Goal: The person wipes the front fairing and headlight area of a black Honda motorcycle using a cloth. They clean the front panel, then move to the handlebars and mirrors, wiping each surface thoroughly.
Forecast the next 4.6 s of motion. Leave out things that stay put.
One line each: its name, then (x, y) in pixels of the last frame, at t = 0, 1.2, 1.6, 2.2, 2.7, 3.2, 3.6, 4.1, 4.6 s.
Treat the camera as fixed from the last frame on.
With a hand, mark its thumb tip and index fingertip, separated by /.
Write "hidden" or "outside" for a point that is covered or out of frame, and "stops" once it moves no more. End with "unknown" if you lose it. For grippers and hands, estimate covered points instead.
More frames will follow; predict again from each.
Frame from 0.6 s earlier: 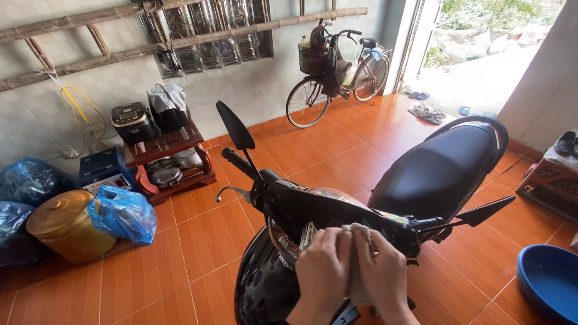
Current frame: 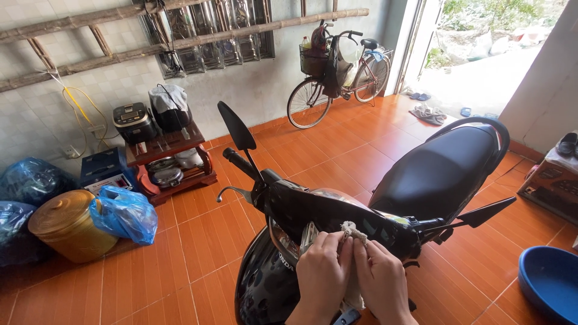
grey-beige cleaning cloth: (353, 264) (350, 255) (341, 258) (344, 274) (339, 277) (289, 215) (290, 204) (294, 209) (294, 216)
left hand: (351, 241)/(343, 235) (348, 251)/(346, 239) (329, 244)/(336, 239) (318, 258)/(336, 244) (325, 250)/(335, 253) (306, 232)/(308, 202) (310, 216)/(312, 191) (315, 219)/(315, 195) (316, 228)/(315, 201)
right hand: (359, 243)/(357, 266) (354, 238)/(346, 237) (356, 239)/(347, 239) (342, 252)/(338, 256) (346, 253)/(342, 242) (349, 268)/(374, 210) stops

